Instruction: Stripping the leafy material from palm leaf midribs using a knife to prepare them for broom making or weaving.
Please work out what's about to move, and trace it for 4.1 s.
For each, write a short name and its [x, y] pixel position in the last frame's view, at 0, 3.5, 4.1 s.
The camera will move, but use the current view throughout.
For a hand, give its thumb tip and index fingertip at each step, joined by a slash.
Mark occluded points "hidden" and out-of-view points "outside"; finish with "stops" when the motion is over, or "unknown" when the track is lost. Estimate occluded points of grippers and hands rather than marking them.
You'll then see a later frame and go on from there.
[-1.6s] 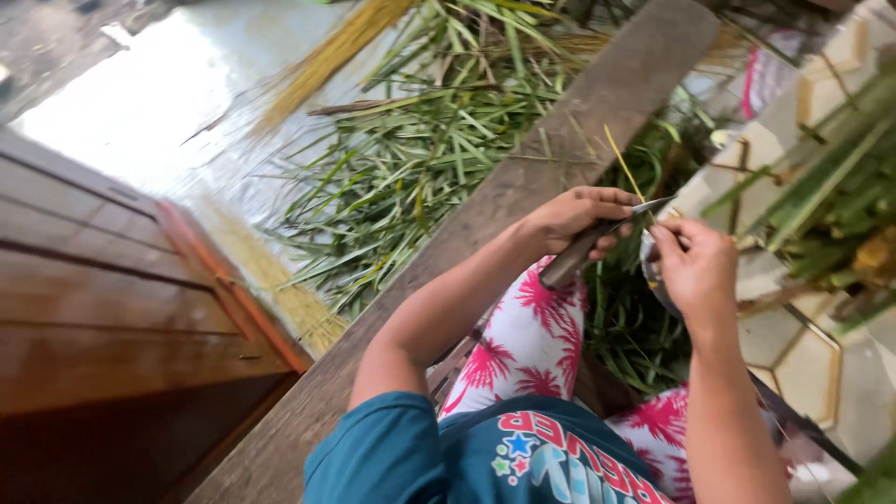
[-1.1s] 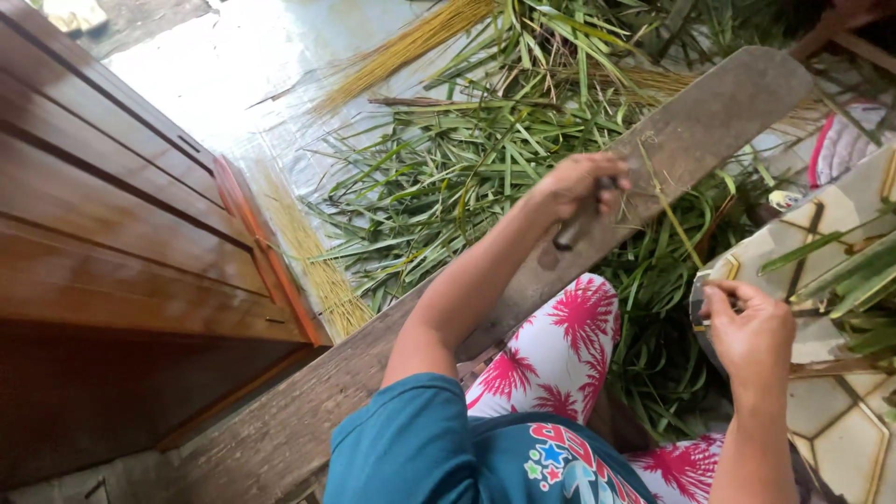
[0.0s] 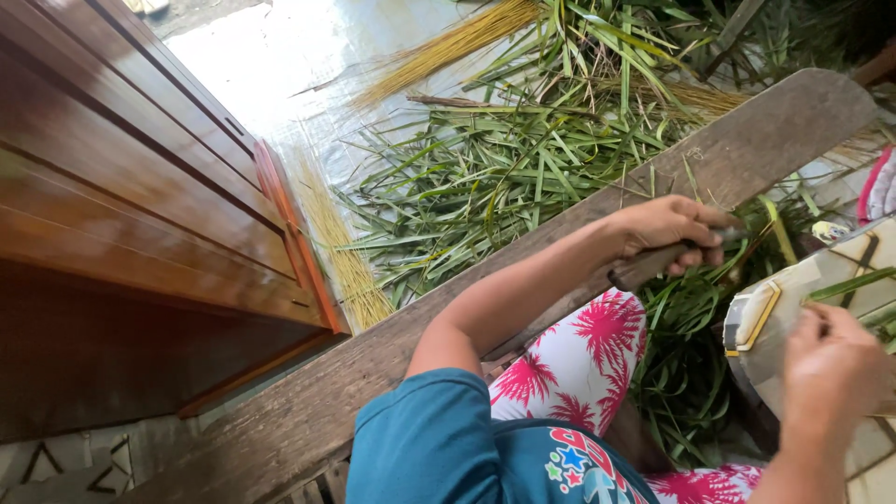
wooden-handled knife: [672, 255] [334, 261] [756, 271]
left hand: [710, 245]/[740, 229] [329, 228]/[337, 230] [811, 239]/[811, 268]
right hand: [812, 315]/[814, 304] outside/[894, 485] [721, 308]/[706, 282]

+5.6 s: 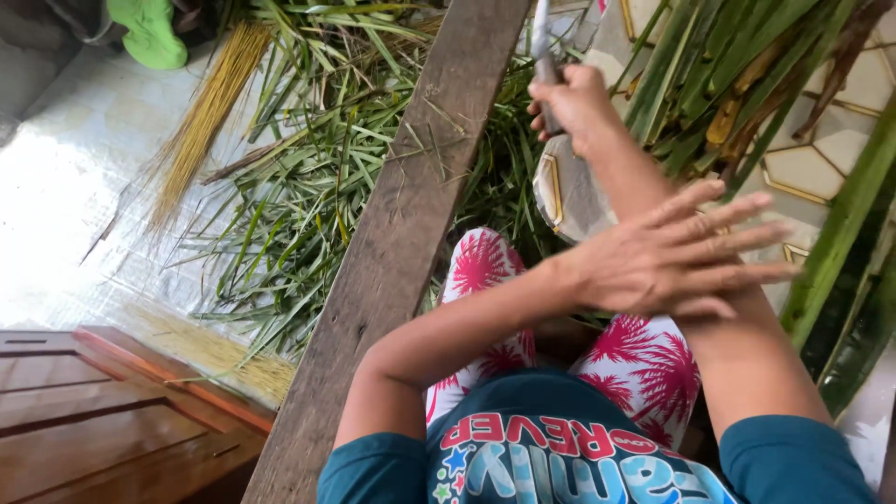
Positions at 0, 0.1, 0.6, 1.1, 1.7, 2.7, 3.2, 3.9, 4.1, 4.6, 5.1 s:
wooden-handled knife: [545, 67] [544, 76] [510, 130] [500, 167] [492, 174] [498, 177] [501, 176] [500, 180] [500, 180] [501, 179] [520, 187]
long green palm leaf with midrib: [843, 224] [843, 224] [843, 224] [843, 224] [843, 224] [843, 224] [843, 224] [843, 224] [892, 242] outside [758, 108]
left hand: [716, 299]/[757, 253] [653, 224]/[681, 203] [504, 119]/[522, 115] [493, 141]/[510, 144] [494, 142]/[509, 138] [494, 148]/[511, 144] [496, 146]/[514, 145] [498, 148]/[516, 147] [496, 148]/[515, 148] [496, 147]/[514, 146] [524, 156]/[535, 164]
right hand: [537, 84]/[538, 79] [537, 95]/[535, 93] [506, 178]/[510, 165] [685, 253]/[688, 211] [851, 452]/[848, 448] [760, 324]/[851, 317] [800, 263]/[867, 271] [764, 344]/[856, 309] [799, 339]/[843, 324] outside [738, 197]/[734, 193]

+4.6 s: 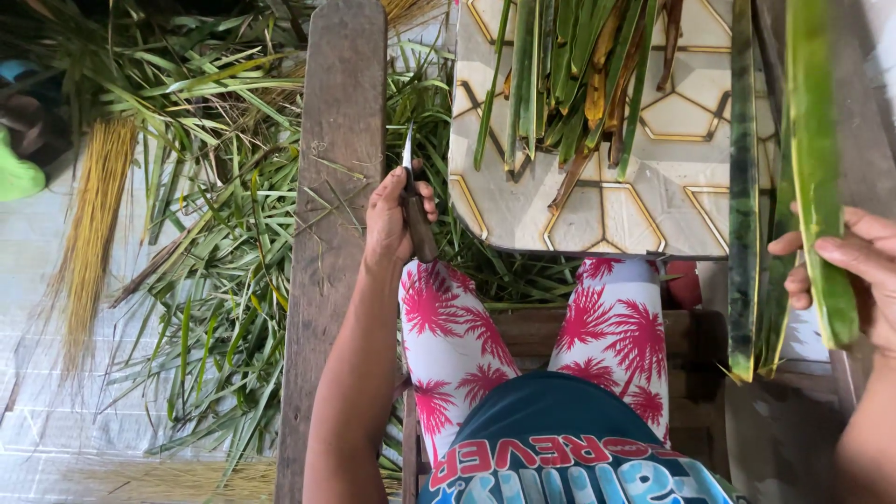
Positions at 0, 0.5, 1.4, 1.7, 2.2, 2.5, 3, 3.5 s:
wooden-handled knife: [413, 199] [433, 202] [441, 190] [441, 193] [440, 200] [435, 206] [421, 207] [351, 192]
long green palm leaf with midrib: [815, 161] [587, 93] [400, 86] [407, 89] [359, 105] [344, 109] [320, 133] [288, 169]
left hand: [397, 171]/[415, 164] [425, 172]/[439, 175] [437, 176]/[454, 172] [437, 177]/[453, 173] [431, 177]/[446, 174] [424, 176]/[433, 170] [406, 168]/[412, 165] [334, 162]/[344, 157]
right hand: [823, 242]/[796, 202] [627, 153]/[623, 150] [472, 130]/[477, 143] [469, 136]/[472, 151] [457, 156]/[466, 159] [455, 164]/[468, 161] [455, 179]/[467, 175] [476, 188]/[484, 183]

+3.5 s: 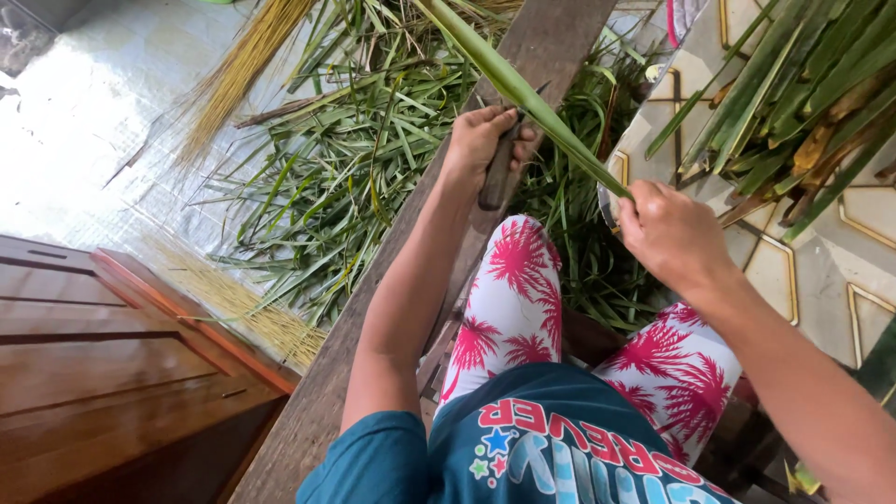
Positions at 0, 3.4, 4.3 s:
wooden-handled knife: [505, 147] [329, 79] [538, 105]
long green palm leaf with midrib: [518, 91] [630, 91] [566, 113]
left hand: [510, 112]/[518, 112] [314, 49]/[307, 28] [566, 101]/[557, 121]
right hand: [629, 203]/[637, 203] [829, 168]/[824, 115] [582, 125]/[572, 115]

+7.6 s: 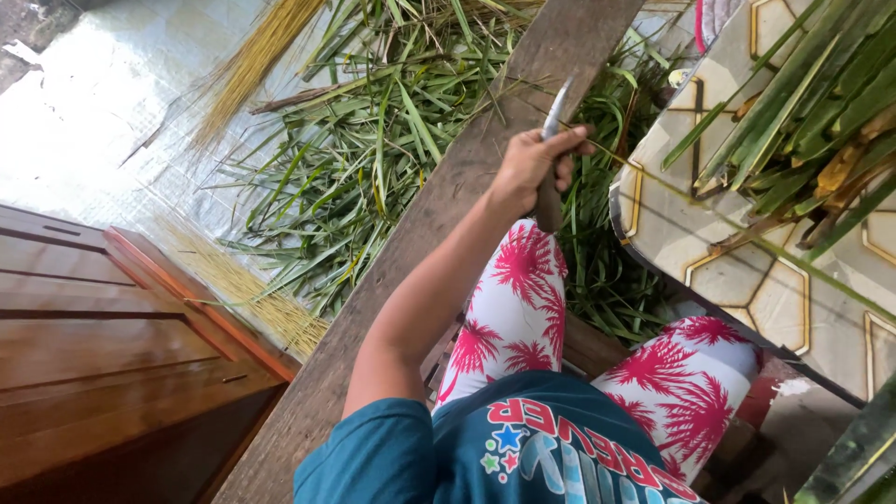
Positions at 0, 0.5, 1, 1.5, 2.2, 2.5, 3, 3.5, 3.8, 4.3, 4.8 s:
wooden-handled knife: [549, 151] [557, 156] [571, 169] [574, 180] [582, 186] [587, 186] [566, 178] [555, 170] [518, 148] [489, 130] [579, 184]
long green palm leaf with midrib: [686, 199] [666, 186] [670, 163] [669, 187] [687, 208] [697, 222] [703, 228] [701, 236] [710, 241] [742, 223] [704, 198]
left hand: [581, 128]/[574, 141] [586, 139]/[595, 142] [584, 129]/[595, 118] [593, 144]/[600, 123] [601, 157]/[611, 139] [602, 161]/[613, 142] [592, 136]/[602, 119] [574, 124]/[581, 107] [524, 92]/[534, 70] [496, 84]/[490, 85] [603, 144]/[615, 127]

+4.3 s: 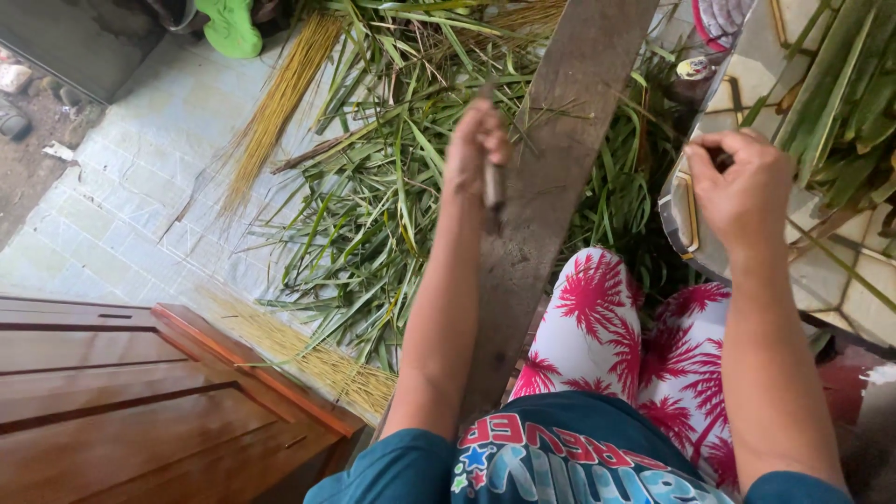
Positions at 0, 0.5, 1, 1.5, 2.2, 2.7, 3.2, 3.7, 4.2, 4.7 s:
wooden-handled knife: [491, 151] [590, 190] [581, 186] [547, 163] [480, 140] [564, 172] [555, 157] [516, 151] [475, 140] [572, 171]
long green palm leaf with midrib: [770, 207] [724, 187] [721, 190] [718, 198] [755, 201] [751, 173] [743, 171] [763, 180] [811, 188] [737, 171]
left hand: [491, 107]/[485, 109] [607, 147]/[618, 127] [596, 143]/[605, 129] [556, 119]/[559, 107] [466, 101]/[473, 84] [582, 120]/[594, 92] [565, 110]/[576, 87] [511, 106]/[517, 84] [458, 104]/[455, 87] [587, 128]/[596, 103]
right hand: [693, 149]/[697, 139] [640, 128]/[636, 127] [631, 134]/[632, 134] [624, 144]/[625, 145] [667, 154]/[663, 147] [661, 120]/[662, 112] [647, 124]/[648, 114] [664, 142]/[663, 131] [712, 138]/[714, 128] [625, 122]/[627, 110]

